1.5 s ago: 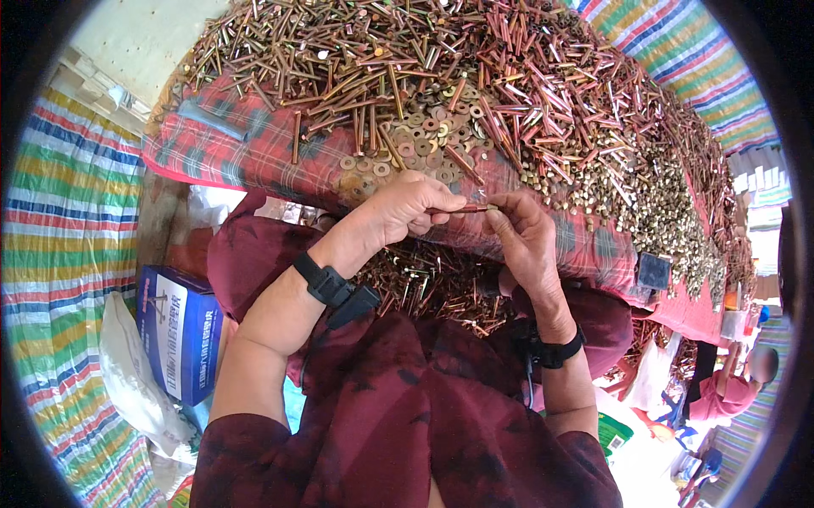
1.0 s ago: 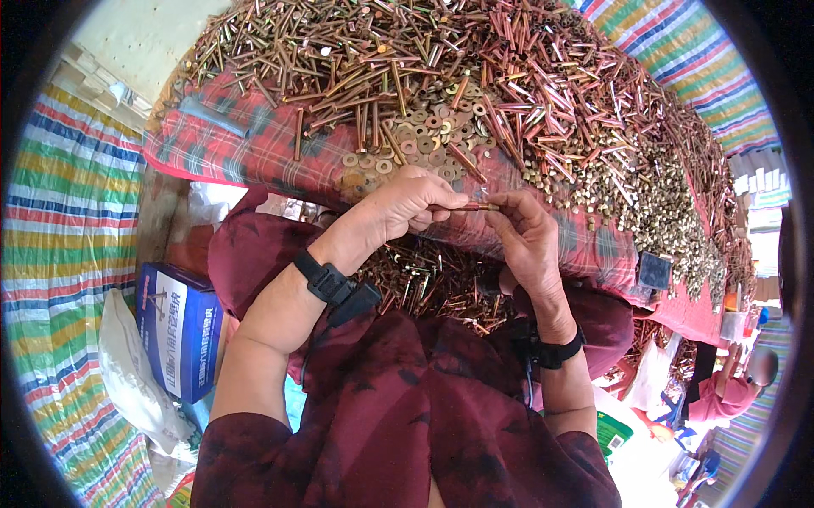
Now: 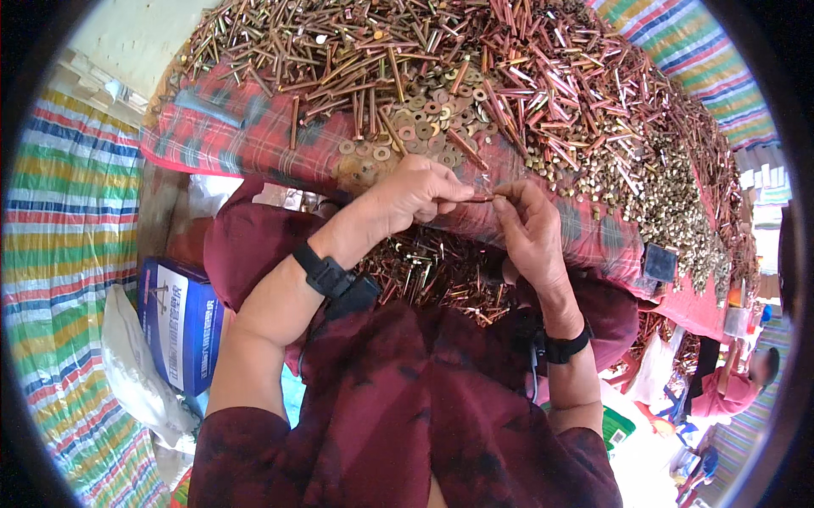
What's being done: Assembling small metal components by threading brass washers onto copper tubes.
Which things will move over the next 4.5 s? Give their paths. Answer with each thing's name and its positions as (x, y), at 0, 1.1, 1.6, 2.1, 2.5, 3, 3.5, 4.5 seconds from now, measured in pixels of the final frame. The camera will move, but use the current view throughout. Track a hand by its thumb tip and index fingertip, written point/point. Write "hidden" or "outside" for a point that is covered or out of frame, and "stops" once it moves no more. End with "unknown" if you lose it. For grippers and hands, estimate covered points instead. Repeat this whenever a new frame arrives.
long brass bolt: (392, 133) (392, 133) (392, 133) (392, 133) (392, 133) (392, 133) (391, 129) (436, 162)
left hand: (466, 189)/(457, 199) (460, 200)/(454, 201) (461, 203)/(452, 210) (472, 204)/(462, 209) (469, 195)/(458, 203) (467, 195)/(458, 202) (407, 145)/(386, 135) (440, 161)/(436, 174)
right hand: (496, 200)/(496, 202) (487, 189)/(483, 192) (486, 199)/(483, 187) (494, 197)/(489, 221) (504, 192)/(496, 206) (495, 192)/(501, 200) (481, 169)/(491, 167) (457, 173)/(462, 165)

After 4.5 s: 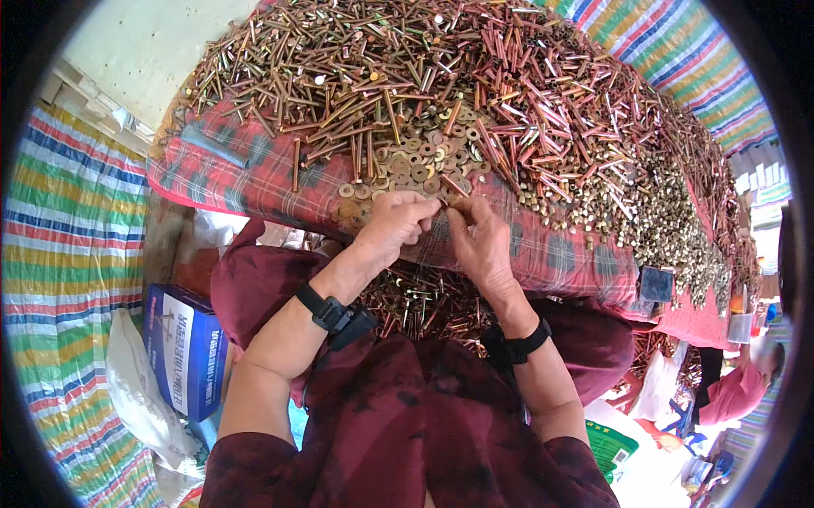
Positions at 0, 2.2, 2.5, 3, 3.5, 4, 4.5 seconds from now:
copper tube: (454, 187) (461, 224) (463, 223) (464, 229) (453, 231) stops
long brass bolt: (432, 204) (433, 228) (444, 226) (438, 231) (425, 233) stops
left hand: (437, 202)/(433, 215) (450, 218)/(445, 223) (453, 220)/(444, 227) (454, 222)/(444, 230) stops
right hand: (453, 214)/(457, 205) (487, 224)/(485, 211) (487, 222)/(483, 220) (484, 227)/(482, 230) (480, 231)/(479, 226) (476, 226)/(484, 199) (477, 225)/(492, 189)

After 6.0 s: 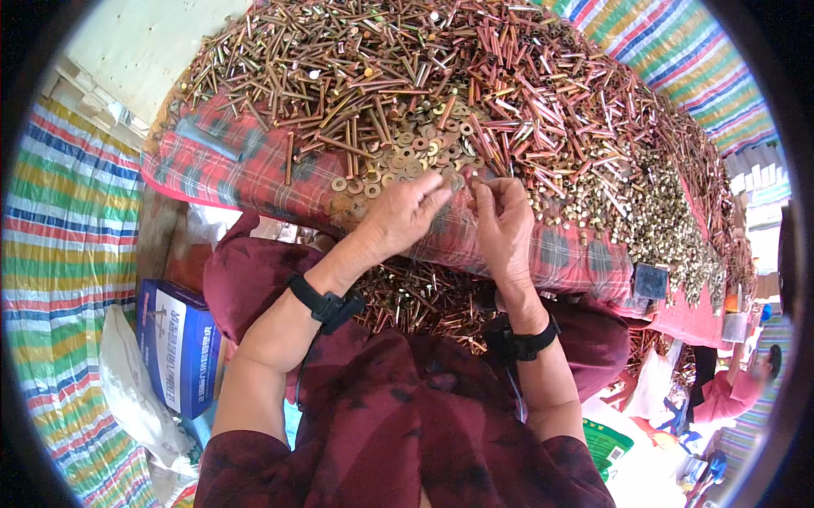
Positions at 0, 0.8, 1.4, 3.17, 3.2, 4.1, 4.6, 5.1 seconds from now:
long brass bolt: (435, 190) (411, 204) (443, 199) (435, 221) (433, 222) (439, 221) (438, 225) (423, 229)
copper tube: hidden hidden (489, 189) (465, 215) (464, 214) (458, 220) stops
brass washer: (473, 182) (428, 179) (448, 199) hidden hidden hidden hidden hidden
left hand: (445, 192)/(437, 195) (422, 180)/(422, 188) (441, 199)/(440, 198) (450, 208)/(442, 218) (449, 209)/(442, 218) (448, 218)/(442, 224) (449, 221)/(437, 230) (443, 217)/(435, 228)
right hand: (479, 190)/(484, 189) (483, 148)/(487, 129) (485, 187)/(503, 171) (488, 215)/(486, 197) (486, 216)/(484, 196) (475, 216)/(472, 206) (478, 222)/(474, 205) (479, 228)/(486, 197)

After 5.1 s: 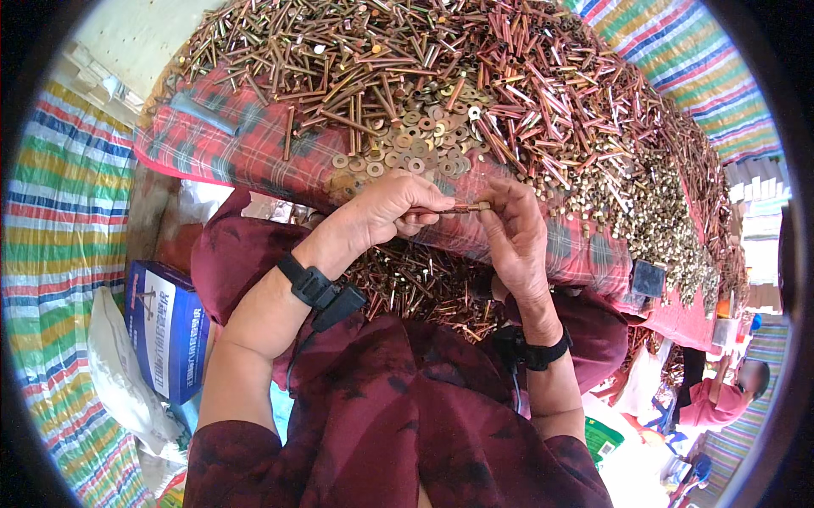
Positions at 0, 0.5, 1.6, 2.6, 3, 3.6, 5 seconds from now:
left hand: (448, 199)/(439, 211) (451, 203)/(437, 214) (449, 209)/(438, 219) (426, 274)/(417, 253) (406, 244)/(398, 241) (377, 212)/(366, 212) (378, 219)/(367, 215)
right hand: (485, 213)/(494, 181) (478, 210)/(480, 192) (475, 209)/(491, 169) (481, 329)/(485, 319) (484, 385)/(492, 360) (476, 399)/(487, 375) (502, 378)/(515, 352)

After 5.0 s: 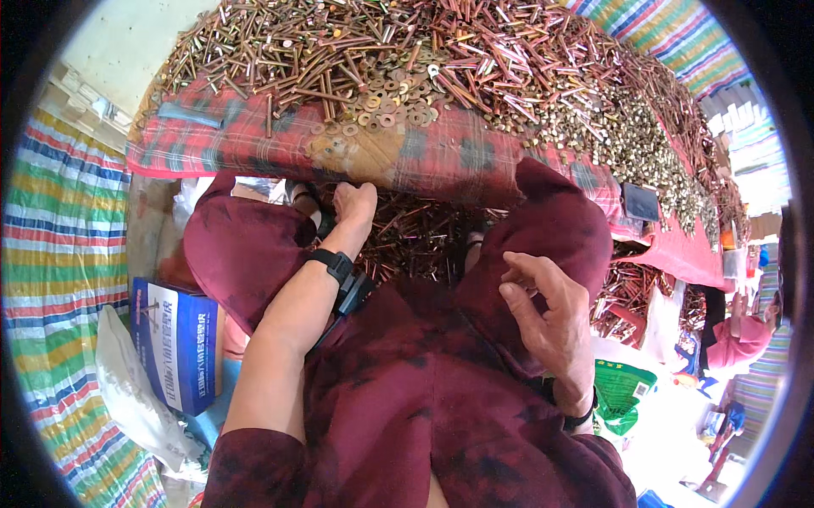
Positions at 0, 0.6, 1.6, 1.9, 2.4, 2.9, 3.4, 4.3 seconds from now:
left hand: (366, 189)/(356, 190) (346, 186)/(345, 190) (384, 175)/(369, 161) (387, 183)/(368, 167) (375, 186)/(357, 175) (373, 195)/(358, 183) (394, 213)/(379, 194) (380, 213)/(370, 196)
right hand: (507, 290)/(515, 259) (503, 293)/(512, 262) (536, 298)/(544, 275) (524, 298)/(531, 276) (507, 293)/(512, 271) (511, 296)/(514, 276) (506, 299)/(509, 279) (501, 298)/(505, 278)

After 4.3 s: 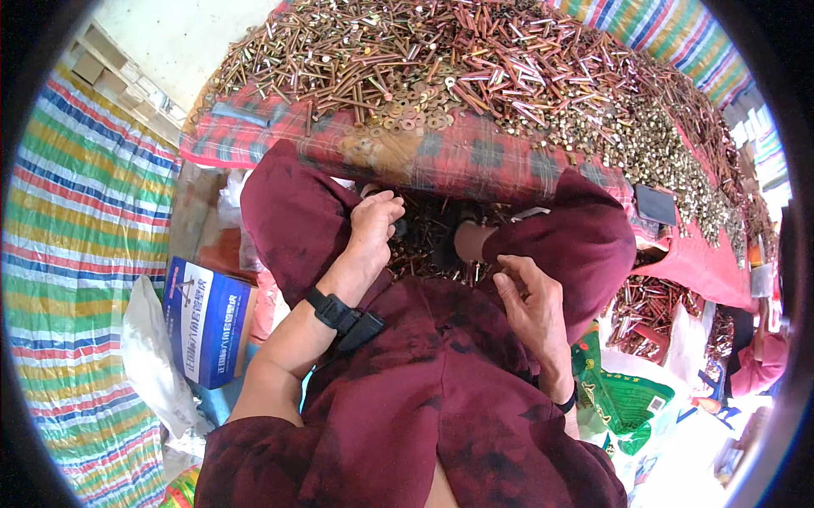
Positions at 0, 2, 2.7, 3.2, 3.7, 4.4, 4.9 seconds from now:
long brass bolt: hidden hidden hidden hidden hidden (346, 102) (429, 131)
right hand: (501, 278)/(505, 260) (477, 273)/(483, 254) (479, 269)/(483, 252) (482, 263)/(486, 246) (470, 225)/(472, 208) (436, 136)/(441, 128) (451, 127)/(453, 131)

